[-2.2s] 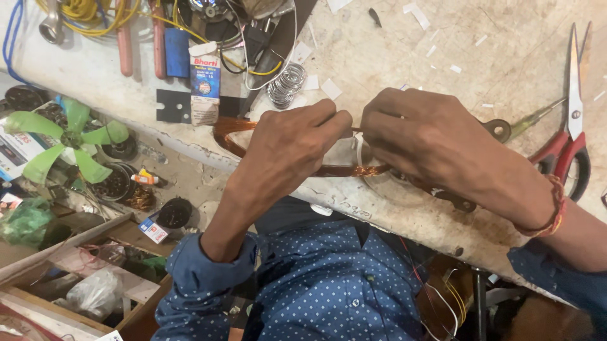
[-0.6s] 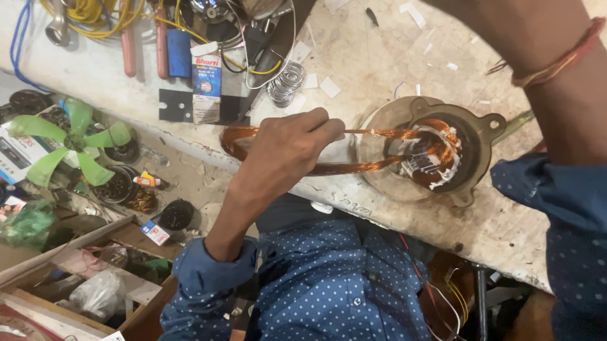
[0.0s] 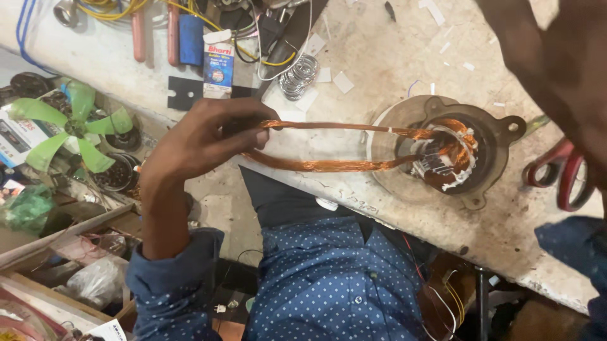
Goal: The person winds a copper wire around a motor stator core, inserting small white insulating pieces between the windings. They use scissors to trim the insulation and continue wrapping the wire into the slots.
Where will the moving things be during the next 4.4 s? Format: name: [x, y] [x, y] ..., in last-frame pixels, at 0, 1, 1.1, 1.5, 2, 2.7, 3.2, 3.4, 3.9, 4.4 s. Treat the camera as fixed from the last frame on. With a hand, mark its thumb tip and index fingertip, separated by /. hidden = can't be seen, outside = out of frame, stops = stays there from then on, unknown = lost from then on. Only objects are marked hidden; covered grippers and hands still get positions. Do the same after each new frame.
copper wire coil: [327, 147] [328, 149] [328, 148] [324, 134] [321, 131] [334, 172] [359, 188] [363, 190] [373, 241] [420, 249]
left hand: [265, 137]/[273, 120] [230, 118]/[231, 153] [228, 112]/[228, 149] [263, 128]/[243, 95] [394, 167]/[408, 149] [369, 204]/[367, 205] [359, 247]/[348, 221] [357, 273]/[349, 226] [448, 213]/[489, 207] [442, 195]/[467, 169]
right hand: [460, 63]/[479, 8] [437, 134]/[427, 69] [439, 135]/[430, 70] [542, 129]/[566, 77] [463, 194]/[520, 126] [462, 254]/[475, 214] [421, 189]/[409, 163] [406, 185]/[399, 155] [419, 211]/[413, 198] [461, 200]/[472, 173]

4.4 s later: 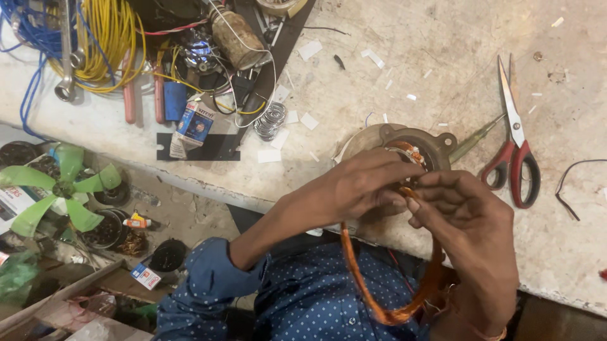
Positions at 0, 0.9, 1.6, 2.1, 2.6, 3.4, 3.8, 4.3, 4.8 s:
copper wire coil: [391, 254] [386, 233] [391, 263] [376, 236] [373, 221] [348, 223] [348, 224] [349, 228] [340, 222]
motor stator in metal housing: [410, 159] [410, 159] [430, 168] [412, 164] [407, 164] [387, 166] [389, 166] [391, 159] [385, 155]
left hand: [403, 203]/[418, 177] [378, 162]/[389, 158] [384, 171]/[388, 175] [387, 173]/[384, 167] [381, 160]/[379, 155] [350, 163]/[355, 151] [351, 164]/[357, 151] [359, 159]/[365, 146] [355, 162]/[371, 134]
right hand: [415, 204]/[420, 180] [438, 193]/[450, 158] [461, 147]/[461, 127] [469, 162]/[454, 150] [444, 175]/[438, 156] [437, 184]/[433, 170] [433, 212]/[426, 207] [394, 175]/[396, 158] [399, 170]/[381, 157]

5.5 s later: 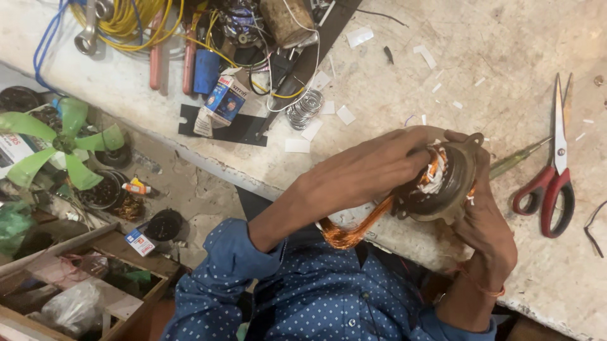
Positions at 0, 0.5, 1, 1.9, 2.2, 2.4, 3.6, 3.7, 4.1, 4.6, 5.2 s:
copper wire coil: [358, 220] [365, 225] [371, 227] [406, 218] [412, 218] [409, 221] [433, 234] [430, 230] [425, 225] [427, 224] [420, 230]
motor stator in metal housing: [442, 178] [445, 184] [437, 195] [464, 197] [468, 200] [471, 198] [486, 186] [483, 187] [483, 181] [484, 182] [478, 188]
left hand: [391, 168]/[423, 150] [406, 172]/[432, 150] [396, 183]/[424, 169] [431, 186]/[444, 176] [436, 187]/[450, 178] [432, 192]/[459, 172] [437, 169]/[443, 165] [443, 167]/[443, 162] [451, 171]/[439, 170] [449, 170]/[438, 168] [429, 158]/[423, 161]
right hand: [426, 193]/[457, 135] [423, 211]/[466, 137] [444, 196]/[461, 152] [473, 219]/[482, 202] [483, 209]/[496, 214] [482, 202]/[494, 196] [485, 187]/[493, 189] [483, 186]/[496, 188] [486, 191]/[514, 173] [465, 195]/[524, 181] [479, 203]/[529, 183]

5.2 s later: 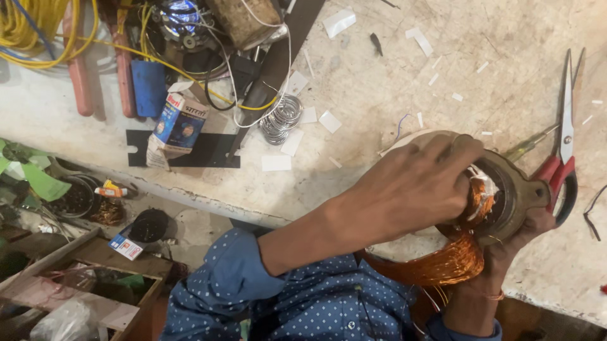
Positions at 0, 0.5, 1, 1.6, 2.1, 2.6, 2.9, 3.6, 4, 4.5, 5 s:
copper wire coil: [432, 258] [432, 260] [435, 261] [427, 259] [428, 264] [396, 256] [376, 232] [394, 239] [398, 240] [398, 237] [408, 239]
motor stator in metal housing: [491, 199] [493, 198] [492, 199] [480, 198] [480, 200] [449, 209] [428, 201] [446, 202] [449, 203] [455, 200] [460, 202]
left hand: [438, 173]/[431, 176] [460, 185]/[449, 182] [443, 192]/[442, 187] [452, 186]/[448, 180] [447, 176]/[450, 171] [419, 195]/[427, 193] [393, 206]/[410, 196] [415, 190]/[413, 191] [421, 191]/[420, 192] [428, 182]/[424, 188] [437, 185]/[428, 189]
right hand: [489, 209]/[543, 183] [496, 198]/[541, 170] [542, 213]/[533, 166] [543, 194]/[498, 168] [510, 192]/[488, 172] [446, 202]/[455, 195] [456, 195]/[449, 196] [466, 195]/[465, 194] [464, 191]/[466, 186] [458, 197]/[466, 184] [463, 191]/[463, 184]

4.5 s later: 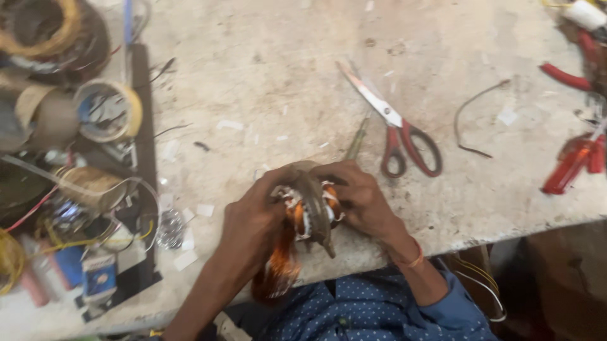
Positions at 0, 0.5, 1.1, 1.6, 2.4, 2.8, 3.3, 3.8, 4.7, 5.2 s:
copper wire coil: [280, 265] [290, 261] [279, 265] [279, 269] [282, 266] [290, 264] [302, 263] [312, 263] [313, 256] [309, 255]
motor stator in metal housing: [311, 207] [318, 205] [311, 206] [313, 206] [315, 203] [319, 203] [323, 202] [318, 199] stops
left hand: [279, 208]/[279, 214] [286, 205]/[279, 213] [271, 209]/[268, 217] [278, 210]/[275, 215] [280, 214]/[275, 213] [281, 210]/[277, 208] [283, 205]/[280, 202] [289, 209]/[281, 168] [290, 200]/[293, 159] [290, 199]/[304, 157]
right hand: [316, 203]/[310, 190] [325, 193]/[313, 191] [334, 196]/[320, 188] [331, 197]/[315, 187] [336, 197]/[320, 189] [336, 194]/[322, 185] [326, 200]/[317, 181] [315, 193]/[311, 163] [304, 186]/[305, 157] [307, 198]/[308, 161]

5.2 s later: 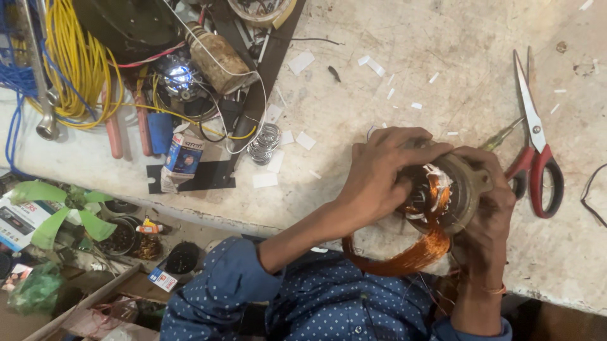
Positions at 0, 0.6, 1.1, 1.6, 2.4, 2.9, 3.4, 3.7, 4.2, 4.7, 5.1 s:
red-handled scissors: [538, 140] [538, 140] [538, 140] [538, 140] [540, 140] [536, 142] [542, 146] [561, 142] outside [542, 154] [492, 151]
small white insulating paper piece: [286, 137] [286, 137] [286, 137] [286, 137] hidden hidden [356, 138] [379, 116] [423, 114] [419, 89] [474, 83]
left hand: [400, 180]/[449, 149] [401, 182]/[445, 151] [401, 184]/[443, 150] [400, 186]/[449, 159] [286, 148]/[279, 123] [299, 136]/[295, 130] [359, 136]/[378, 107] [386, 130]/[408, 97] [431, 104]/[428, 105] [441, 91]/[437, 92] [475, 91]/[476, 80]
right hand: [429, 189]/[451, 154] [428, 190]/[446, 157] [449, 177]/[453, 151] [446, 185]/[457, 147] [506, 189]/[532, 176] [516, 198]/[539, 182] [541, 201]/[563, 179] [538, 198]/[580, 166] [579, 177]/outside [535, 213]/[513, 179] [481, 209]/[475, 173]

